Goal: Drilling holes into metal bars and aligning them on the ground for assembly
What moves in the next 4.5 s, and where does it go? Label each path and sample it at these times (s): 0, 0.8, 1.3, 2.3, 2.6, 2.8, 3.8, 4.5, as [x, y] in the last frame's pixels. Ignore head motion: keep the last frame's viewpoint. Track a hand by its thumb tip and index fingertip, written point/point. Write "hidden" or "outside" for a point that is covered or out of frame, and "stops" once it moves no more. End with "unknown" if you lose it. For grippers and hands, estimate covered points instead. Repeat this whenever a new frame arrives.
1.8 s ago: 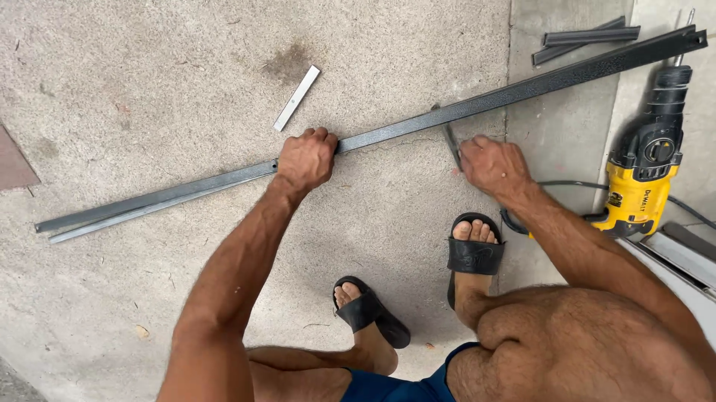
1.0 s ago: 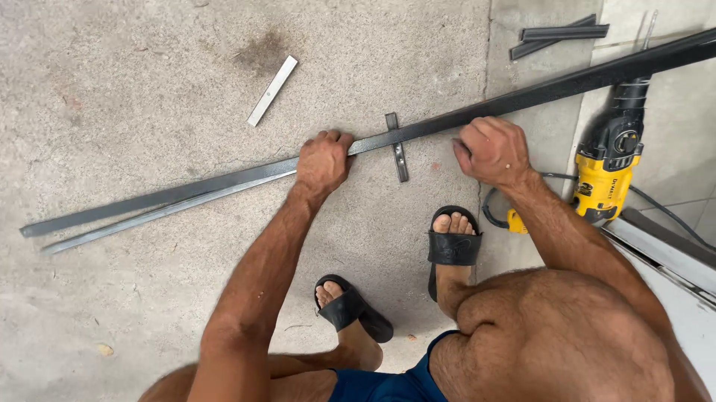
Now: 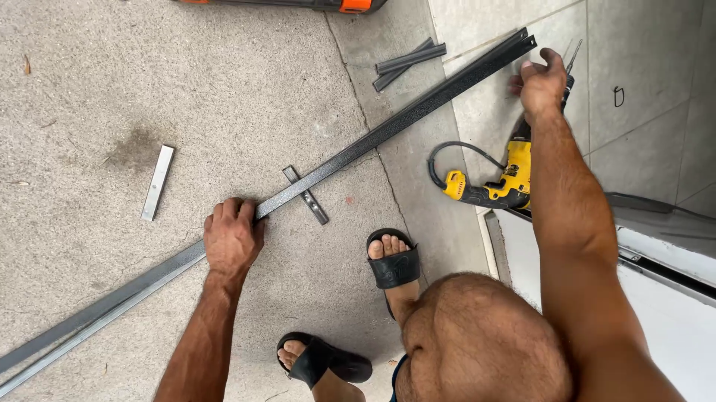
long dark metal bar with drilled holes: [248, 217] [244, 221] [242, 236] [243, 260] [243, 260] [243, 260] [242, 266] [277, 211]
long gray metal bar: [244, 222] [240, 224] [236, 237] [234, 235] [251, 225] [257, 218] [240, 222] [262, 210]
left hand: [264, 220]/[251, 205] [235, 244]/[222, 228] [236, 254]/[226, 246] [211, 250]/[214, 241] [235, 233]/[240, 222] [244, 225]/[250, 214] [250, 261]/[235, 252] [253, 227]/[244, 210]
right hand: [529, 62]/[542, 51] [532, 16]/[528, 18] [524, 44]/[533, 32] [369, 138]/[362, 131] [406, 139]/[404, 124] [411, 126]/[407, 113] [389, 177]/[386, 166] [420, 114]/[430, 84]

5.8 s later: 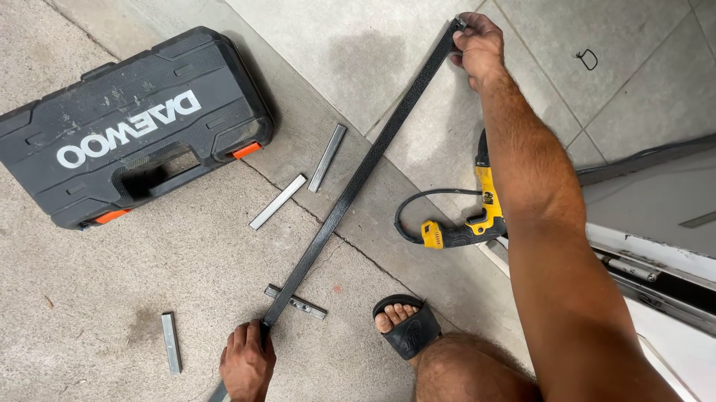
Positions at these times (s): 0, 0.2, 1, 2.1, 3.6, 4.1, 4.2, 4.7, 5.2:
long dark metal bar with drilled holes: [270, 319] [271, 316] [276, 316] [267, 320] [303, 266] [297, 288] [305, 260] [312, 234] [321, 207]
long gray metal bar: hidden hidden hidden hidden hidden hidden hidden [327, 229] [321, 290]
short dark metal channel piece: [327, 157] [327, 157] [327, 157] [327, 157] [327, 157] [327, 157] [327, 157] [327, 157] [324, 178]
left hand: [268, 331]/[257, 322] [272, 328]/[259, 315] [272, 327]/[271, 318] [276, 325]/[277, 320] [280, 305]/[278, 309] [284, 300]/[282, 307] [283, 300]/[282, 307] [316, 265]/[297, 258] [331, 212]/[313, 205]
right hand: [456, 35]/[459, 17] [465, 32]/[460, 18] [378, 242]/[382, 237] [327, 231]/[336, 239] [477, 58]/[479, 56] unknown

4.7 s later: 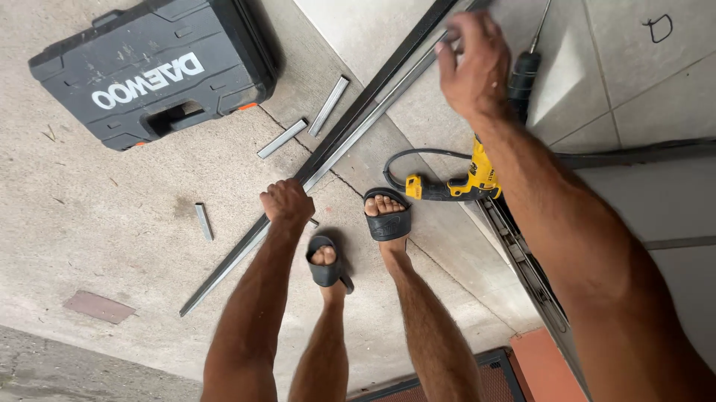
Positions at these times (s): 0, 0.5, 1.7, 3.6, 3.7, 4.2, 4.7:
long dark metal bar with drilled holes: [307, 173] [314, 156] [266, 215] [330, 165] stops
long gray metal bar: [315, 179] [336, 176] [336, 176] hidden hidden hidden hidden
short dark metal channel piece: [329, 106] [320, 127] [353, 143] outside outside outside outside
left hand: [305, 203]/[291, 192] [323, 161]/[309, 152] [254, 233]/[247, 226] [333, 176]/[319, 168] [333, 178]/[319, 168] [331, 183]/[317, 171] [328, 180]/[316, 174]
right hand: [439, 45]/[454, 33] [323, 107]/[325, 105] [362, 135]/[345, 126] outside outside outside outside

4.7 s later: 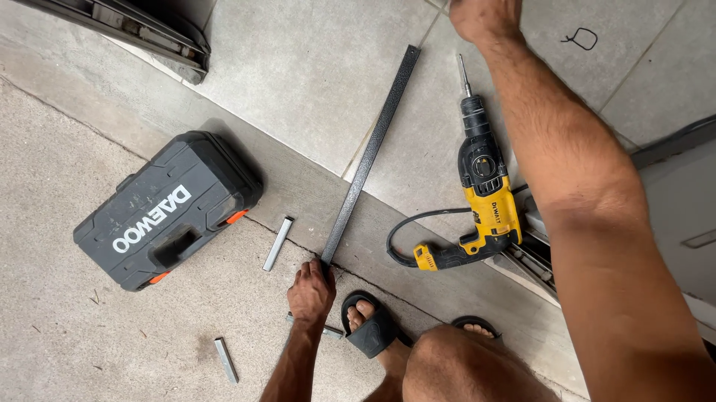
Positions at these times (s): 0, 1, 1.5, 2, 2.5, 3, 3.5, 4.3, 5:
long dark metal bar with drilled holes: [328, 256] [328, 263] [324, 266] [348, 190] [348, 191] [324, 270] [335, 223] [336, 223] [332, 244]
short dark metal channel piece: [450, 6] outside outside stops
right hand: [474, 2]/[477, 11] [435, 17]/outside outside [414, 33]/[418, 25] [412, 37]/[418, 27] [420, 17]/[433, 14] [380, 122]/[372, 116] [378, 123]/[372, 120] [380, 141]/[380, 132]

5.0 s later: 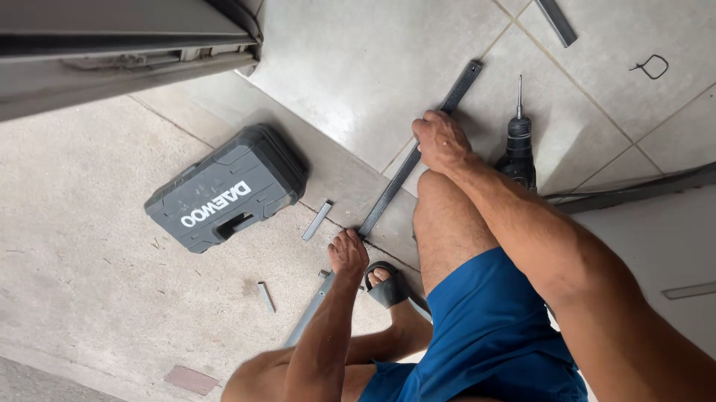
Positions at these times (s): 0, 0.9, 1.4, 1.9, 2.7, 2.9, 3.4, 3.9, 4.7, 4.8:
long dark metal bar with drilled holes: [365, 230] [342, 274] [330, 295] [333, 292] [331, 297] [328, 299] [323, 300] [332, 298] stops
yellow and black DeWalt drill: [518, 173] [518, 173] [518, 173] [518, 173] [518, 173] [518, 173] [518, 173] [518, 173] [541, 220] [541, 239]
left hand: [358, 242]/[352, 240] [310, 311]/[302, 299] [327, 304]/[323, 296] [329, 304]/[327, 297] [326, 307]/[327, 300] [323, 306]/[324, 301] [319, 305]/[322, 302] [326, 306]/[324, 305] [321, 302]/[322, 301] [321, 303]/[324, 303]

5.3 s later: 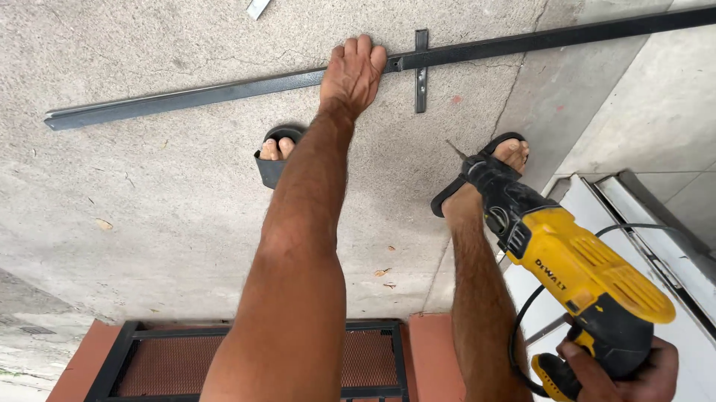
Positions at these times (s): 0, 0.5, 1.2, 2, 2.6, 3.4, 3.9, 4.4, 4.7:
long dark metal bar with drilled holes: [393, 64] [397, 65] [403, 68] [423, 66] [424, 65] [428, 64] [437, 65] stops
long gray metal bar: [392, 58] [395, 59] [400, 63] [421, 61] [422, 60] [427, 58] [435, 59] stops
yellow and black DeWalt drill: [559, 257] [363, 211] [344, 155] [569, 179] hidden hidden hidden hidden hidden
left hand: [364, 62]/[370, 62] [369, 62]/[374, 61] [376, 64]/[376, 62] [400, 65]/[398, 66] [399, 65]/[400, 65] [403, 63]/[402, 65] [404, 67]/[406, 67] stops
right hand: [565, 340]/[623, 333] [494, 304]/[555, 258] [471, 284]/[518, 224] [513, 290]/[537, 231] [514, 277]/[578, 218] [485, 249]/[545, 180] [471, 235]/[526, 154] [458, 221]/[510, 139] [451, 222]/[501, 137]

